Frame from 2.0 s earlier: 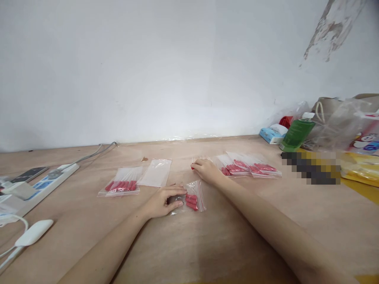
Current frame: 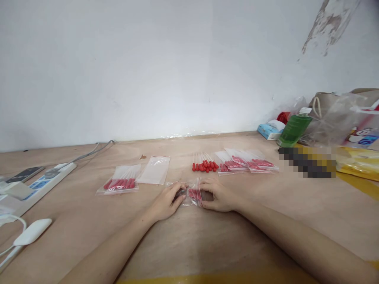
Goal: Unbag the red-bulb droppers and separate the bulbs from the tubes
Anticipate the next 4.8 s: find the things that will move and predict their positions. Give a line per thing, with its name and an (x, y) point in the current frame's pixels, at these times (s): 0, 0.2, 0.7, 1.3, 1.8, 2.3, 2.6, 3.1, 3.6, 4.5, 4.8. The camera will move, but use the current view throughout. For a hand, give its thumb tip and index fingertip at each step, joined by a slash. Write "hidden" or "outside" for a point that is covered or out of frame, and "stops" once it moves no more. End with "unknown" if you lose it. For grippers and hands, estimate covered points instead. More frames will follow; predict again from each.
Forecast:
bunch of red-bulb droppers: (192, 195) (193, 192) (196, 188) (199, 185) (220, 165) (196, 161) hidden hidden hidden hidden hidden
red-bulb dropper: hidden hidden hidden hidden (193, 189) (193, 189) (193, 189) (193, 189) (200, 184) (212, 148) (202, 159)
left hand: (185, 196)/(188, 192) (185, 195)/(190, 187) (185, 195)/(191, 188) (185, 195)/(190, 187) (186, 195)/(192, 189) (186, 196)/(192, 188) (186, 196)/(192, 189) (186, 196)/(191, 186) (185, 196)/(187, 178) (183, 191)/(187, 188) (179, 185)/(180, 181)
right hand: (202, 205)/(192, 191) (201, 196)/(193, 191) (206, 191)/(199, 189) (207, 187)/(199, 184) (227, 157)/(223, 155) (196, 158)/(191, 157) (195, 166)/(192, 166) (210, 178)/(209, 180) (206, 185)/(203, 184) (219, 146)/(219, 145) (202, 161)/(201, 159)

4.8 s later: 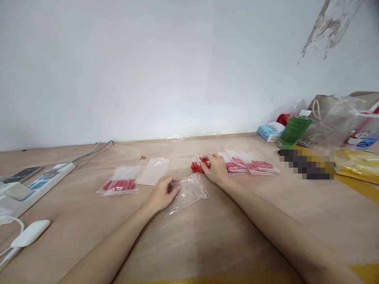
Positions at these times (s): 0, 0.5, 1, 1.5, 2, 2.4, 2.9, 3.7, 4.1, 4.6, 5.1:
clear zip bag: (187, 193) (184, 191) (157, 173) (153, 172) stops
clear zip bag: (124, 179) (124, 179) (124, 179) (124, 179) (127, 180) (120, 159) (187, 188) (187, 207) stops
left hand: (179, 187)/(179, 182) (176, 183)/(173, 186) (157, 171)/(160, 169) (161, 165)/(163, 162) (131, 176)/(122, 179) (119, 153)/(115, 156) (183, 181)/(178, 180) (203, 195)/(210, 188) (200, 195)/(208, 194) (200, 195)/(207, 201) (201, 194)/(202, 197)
right hand: (201, 162)/(201, 160) (196, 167)/(200, 166) (209, 179)/(208, 180) (209, 186)/(207, 188) (209, 186)/(207, 188) (209, 186)/(207, 188) (205, 193)/(199, 192) (208, 197)/(209, 200) (207, 199)/(205, 200) (207, 197)/(210, 201) (207, 197)/(209, 202)

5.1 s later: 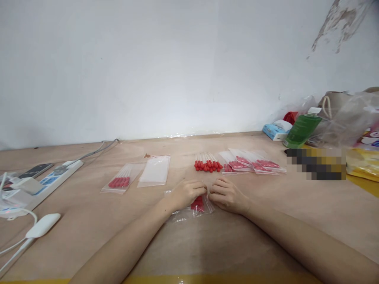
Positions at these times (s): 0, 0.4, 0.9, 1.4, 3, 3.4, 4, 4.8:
left hand: (204, 192)/(206, 195) (203, 191)/(204, 194) (205, 195)/(205, 196) (203, 190)/(208, 193) (203, 189)/(215, 190) (203, 187)/(205, 191) (199, 183)/(203, 186) (197, 185)/(200, 192)
right hand: (211, 195)/(212, 200) (210, 196)/(212, 200) (210, 197)/(212, 201) (212, 194)/(212, 197) (208, 191)/(211, 195) (208, 191)/(208, 195) (209, 187)/(203, 181) (209, 187)/(206, 192)

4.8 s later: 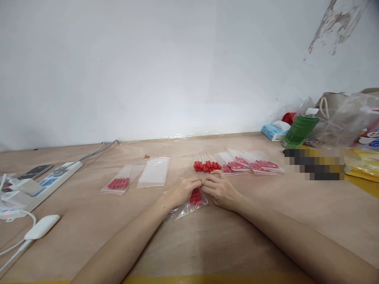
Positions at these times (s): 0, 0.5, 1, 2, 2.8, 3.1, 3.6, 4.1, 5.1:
clear zip bag: (188, 202) (187, 199) (188, 200) (195, 195) stops
pair of red-bulb droppers: hidden hidden hidden (198, 187) (226, 160) (217, 149) (213, 163) hidden hidden
left hand: (196, 186)/(199, 192) (192, 178)/(198, 178) (195, 187)/(201, 178) (188, 197)/(194, 182) (188, 198)/(193, 183) (188, 199)/(194, 184) (189, 198)/(192, 181) (189, 196)/(192, 182) (191, 198)/(195, 184)
right hand: (208, 188)/(205, 192) (211, 193)/(209, 196) (202, 191)/(198, 189) (205, 188)/(206, 188) (236, 155)/(237, 153) (220, 152)/(219, 150) (217, 160)/(215, 159) (203, 195)/(200, 188) (208, 194)/(206, 191)

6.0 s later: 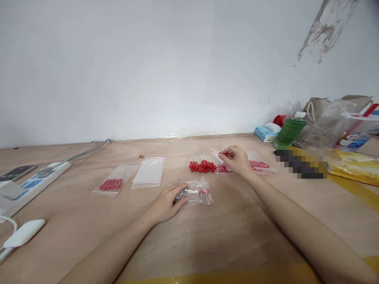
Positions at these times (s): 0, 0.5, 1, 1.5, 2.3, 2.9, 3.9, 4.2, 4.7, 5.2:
clear zip bag: (194, 192) (195, 192) (193, 192) (192, 192) (189, 193) (184, 203) (151, 172) stops
clear zip bag: (114, 181) (114, 181) (114, 181) (114, 181) (114, 181) (114, 181) (106, 176) (175, 186) (194, 195) (187, 188)
pair of red-bulb droppers: (221, 154) (213, 163) hidden hidden hidden hidden hidden hidden hidden hidden
red-bulb dropper: (198, 192) (198, 192) (196, 196) (220, 167) hidden hidden hidden hidden hidden hidden
left hand: (186, 199)/(191, 186) (187, 198)/(191, 185) (187, 198)/(191, 185) (184, 201)/(192, 187) (186, 205)/(194, 191) (177, 188)/(174, 192) (115, 168)/(110, 176) (175, 186)/(174, 178) (195, 210)/(190, 195) (191, 206)/(195, 207)
right hand: (221, 154)/(223, 155) (226, 150)/(224, 147) (204, 198)/(207, 195) (226, 161)/(225, 158) (201, 192)/(196, 182) (201, 206)/(194, 189) (203, 198)/(199, 195) (203, 199)/(199, 184) (208, 206)/(196, 203) (204, 204)/(200, 203)

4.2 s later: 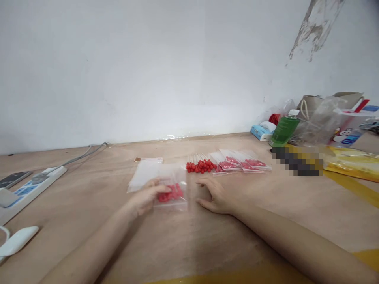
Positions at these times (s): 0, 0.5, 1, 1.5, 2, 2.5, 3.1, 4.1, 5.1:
clear zip bag: (170, 188) (190, 196) (183, 189) (183, 190) (183, 189) (182, 193) (191, 204) (188, 201) (190, 198)
left hand: (171, 187)/(170, 180) (191, 211)/(186, 196) (187, 207)/(191, 207) (190, 206)/(190, 210) (190, 202)/(194, 206) (184, 198)/(186, 201) (187, 209)/(191, 196) (184, 204)/(187, 193) (184, 203)/(187, 194)
right hand: (200, 200)/(195, 185) (204, 206)/(192, 203) (200, 204)/(197, 204) (199, 205)/(196, 206) (197, 204)/(191, 206) (195, 211)/(191, 213) (203, 191)/(202, 192) (199, 196)/(197, 192) (199, 196)/(197, 192)

